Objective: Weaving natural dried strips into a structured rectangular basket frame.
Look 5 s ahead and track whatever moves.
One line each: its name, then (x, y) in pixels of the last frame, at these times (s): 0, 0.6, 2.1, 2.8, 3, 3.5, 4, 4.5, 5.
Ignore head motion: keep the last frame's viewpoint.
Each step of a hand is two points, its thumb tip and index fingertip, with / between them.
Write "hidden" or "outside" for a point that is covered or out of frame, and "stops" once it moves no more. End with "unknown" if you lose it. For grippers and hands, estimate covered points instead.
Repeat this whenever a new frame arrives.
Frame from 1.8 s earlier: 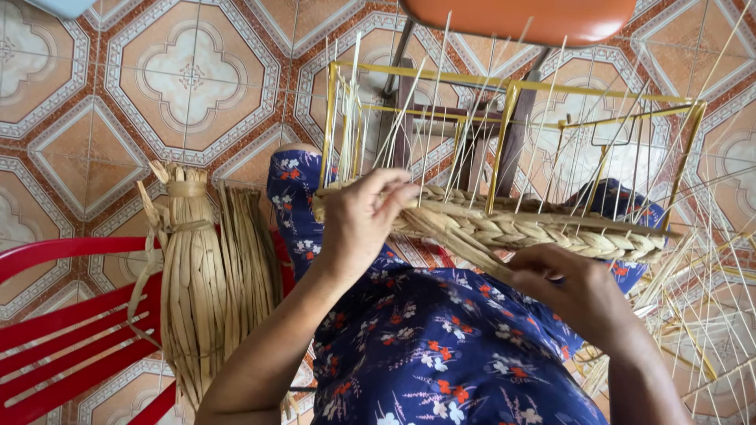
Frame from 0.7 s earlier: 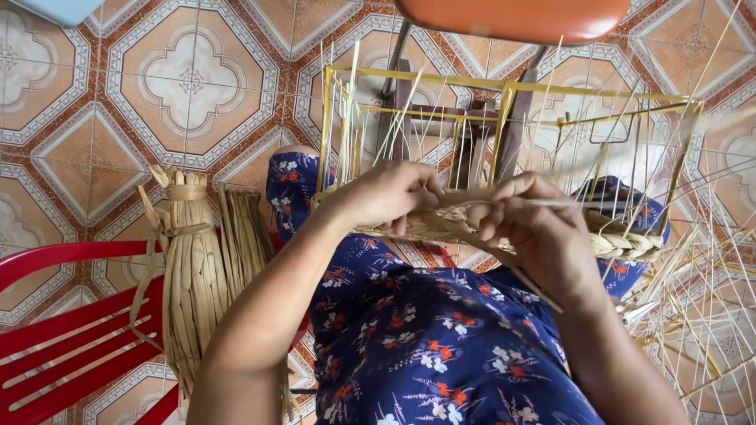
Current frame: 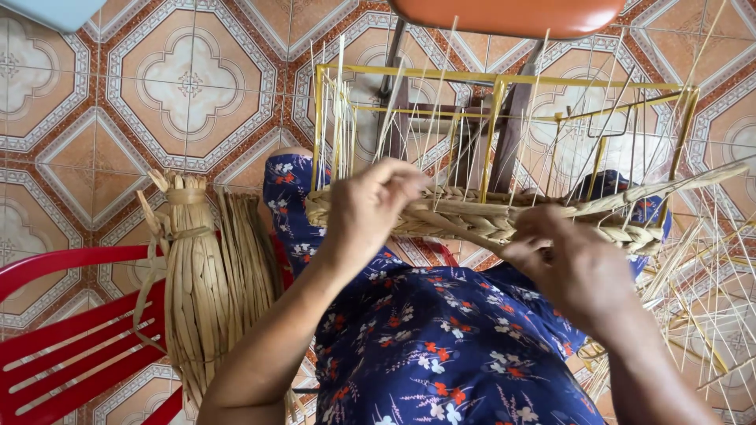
rectangular wire basket frame with woven base: (487, 165) (491, 169) (498, 163) (502, 167) (503, 164) (497, 164) (500, 162) (500, 165) (497, 158)
dried weaving strip: (597, 204) (597, 204) (627, 219) (642, 164) (572, 151) (498, 50) (488, 76) (544, 205) (678, 248)
left hand: (419, 178)/(418, 175) (454, 199)/(440, 209) (472, 188)/(463, 177) (481, 211)/(469, 205) (489, 225)/(466, 219) (470, 192)/(471, 198) (479, 247)/(476, 180) (474, 244)/(477, 191) (474, 238)/(502, 215)
right hand: (507, 251)/(524, 221) (491, 226)/(490, 208) (484, 278)/(493, 261) (527, 242)/(516, 228) (532, 190)/(521, 182) (509, 168)/(512, 134) (526, 166)/(521, 157) (545, 278)/(527, 253) (572, 292)/(566, 263)

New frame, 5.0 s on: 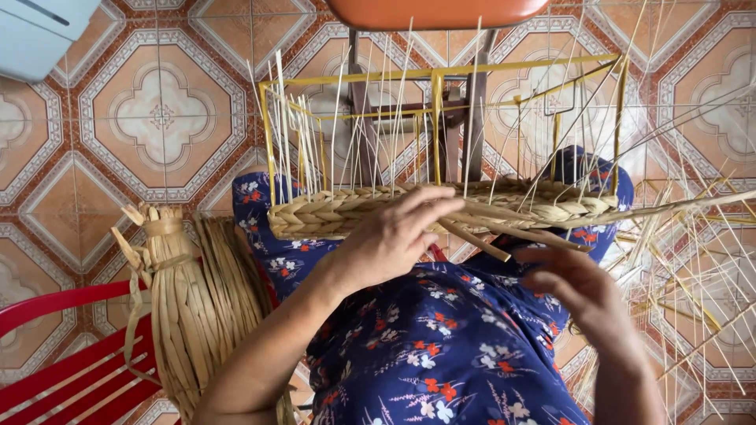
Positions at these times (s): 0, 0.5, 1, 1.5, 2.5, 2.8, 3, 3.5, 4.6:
dried weaving strip: (608, 217) (633, 232) (501, 275) (482, 252) (618, 132) (584, 206) (617, 236) (610, 229) (528, 246)
left hand: (435, 235)/(456, 208) (447, 211)/(445, 203) (459, 197)/(461, 196) (464, 201)/(469, 193) (478, 193)/(476, 193) (488, 208)/(499, 199) (490, 188)/(497, 194) (492, 189)/(487, 180) (504, 204)/(501, 203)
right hand: (539, 272)/(531, 244) (500, 192)/(490, 179) (477, 228)/(483, 205) (509, 247)/(523, 230) (564, 196)/(549, 201) (554, 229)/(567, 193) (558, 231)/(568, 214) (489, 244)/(514, 230) (533, 218)/(535, 206)

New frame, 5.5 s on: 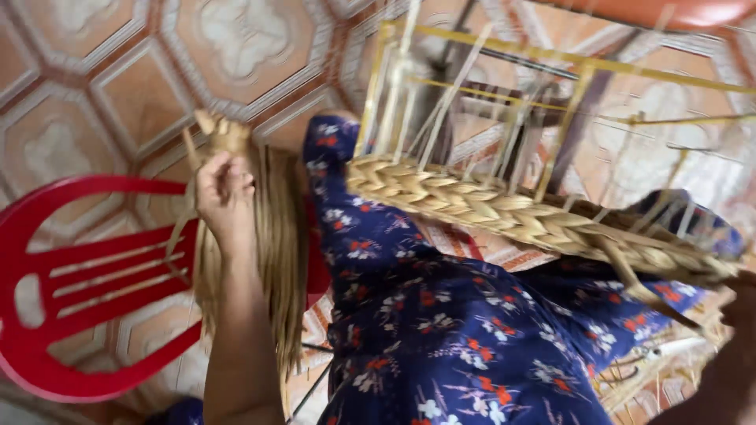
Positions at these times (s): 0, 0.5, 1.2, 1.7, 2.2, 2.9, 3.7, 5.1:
rectangular wire basket frame with woven base: (549, 159) (547, 159) (544, 159) (580, 162) (595, 162) (603, 166) (587, 161) (571, 164)
dried weaving strip: (638, 289) (638, 289) (638, 289) (638, 289) (637, 306) (579, 299) (563, 281) hidden
dried weaving strip: hidden hidden (247, 206) (537, 255) (608, 267) (723, 287) outside (691, 339)
left hand: (239, 168)/(234, 156) (292, 211)/(283, 210) (244, 197)/(249, 188) (492, 260)/(512, 261) (621, 247)/(636, 224) (609, 257)/(620, 249) (606, 240)/(605, 234) (640, 251)/(648, 249)

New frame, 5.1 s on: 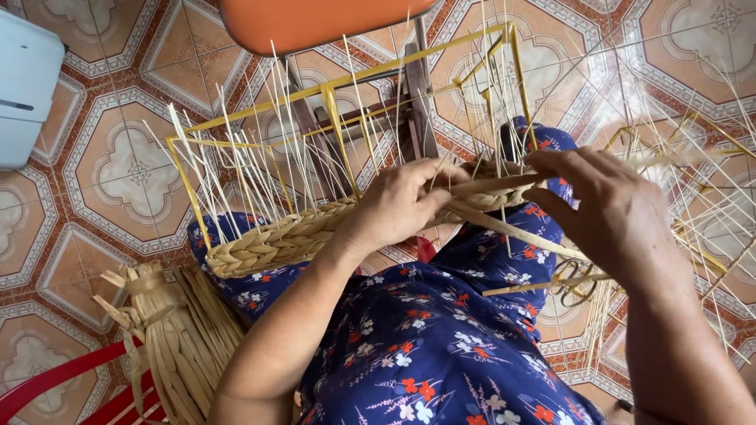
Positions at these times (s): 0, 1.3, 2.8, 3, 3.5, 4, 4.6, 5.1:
dried weaving strip: (532, 240) (558, 116) (590, 110) (512, 81) (409, 68) (573, 162) (620, 136) (579, 101)
left hand: (454, 193)/(462, 187) (455, 188)/(456, 179) (477, 178)/(471, 175) (470, 177)/(470, 169) (485, 164)/(490, 162) (493, 166)/(480, 157) (501, 174)/(495, 165) (494, 163)/(492, 166)
right hand: (527, 194)/(529, 170) (495, 155)/(488, 148) (512, 172)/(499, 160) (507, 159)/(504, 158) (549, 171)/(555, 167) (531, 228)/(533, 214) (528, 167)/(531, 171) (570, 151)/(553, 157)

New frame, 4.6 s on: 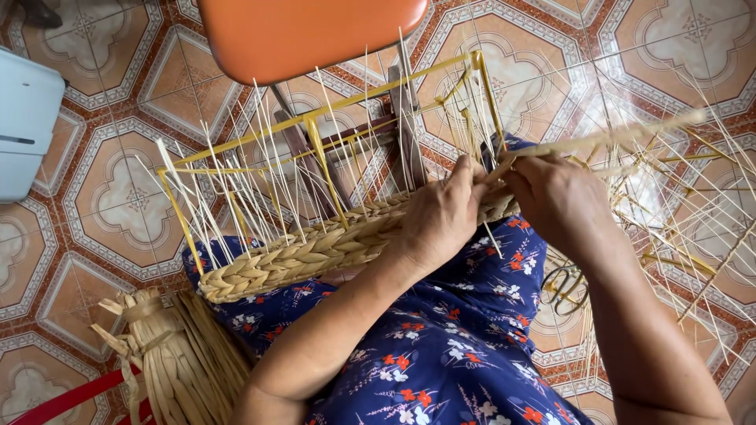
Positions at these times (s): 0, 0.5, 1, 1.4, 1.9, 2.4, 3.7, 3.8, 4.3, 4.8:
rectangular wire basket frame with woven base: (340, 183) (337, 188) (337, 186) (339, 185) (337, 195) (338, 195) (335, 197) (327, 189) (338, 141) (374, 225)
dried weaving strip: (591, 142) (550, 111) (557, 203) (526, 201) hidden hidden hidden hidden (268, 104) (414, 215)
left hand: (483, 184)/(477, 176) (476, 174)/(475, 177) (486, 165)/(490, 169) (473, 178)/(455, 165) (505, 191)/(490, 191) (491, 179)/(484, 181) (503, 158)/(494, 149) (483, 134)/(474, 128) (135, 175)/(122, 200) (252, 338)/(247, 323)
right hand: (508, 176)/(512, 180) (546, 158)/(530, 165) (537, 186)/(536, 182) (550, 214)/(548, 200) (493, 179)/(491, 161) (503, 145)/(499, 114) (547, 168)/(546, 159) (536, 186)/(532, 176) (488, 152)/(448, 133) (486, 237)/(466, 199)

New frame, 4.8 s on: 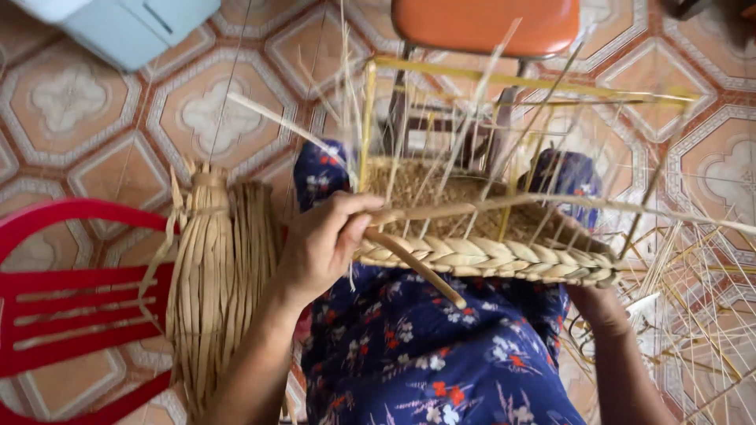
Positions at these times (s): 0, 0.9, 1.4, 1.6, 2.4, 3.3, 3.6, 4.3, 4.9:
rectangular wire basket frame with woven base: (502, 189) (486, 178) (468, 175) (477, 171) (482, 177) (464, 175) (467, 177) (457, 177) (466, 178)
dried weaving strip: (543, 198) (429, 312) (437, 238) (439, 251) (431, 196) (432, 281) stops
dried weaving strip: hidden hidden hidden hidden hidden hidden hidden (240, 258) (220, 257)
left hand: (370, 216)/(373, 201) (354, 231)/(367, 219) (378, 227)/(384, 218) (364, 206)/(369, 209) (393, 215)/(389, 214) (222, 215)/(225, 205) (266, 259)/(258, 263) (248, 261)/(243, 254) (225, 257)/(200, 248)
right hand: (572, 260)/(564, 221) (393, 214)/(388, 203) (440, 254)/(446, 208) (447, 265)/(439, 241) (392, 240)/(388, 229) (562, 249)/(556, 237) (563, 249)/(556, 249) (543, 255)/(533, 250) (553, 258)/(542, 247)

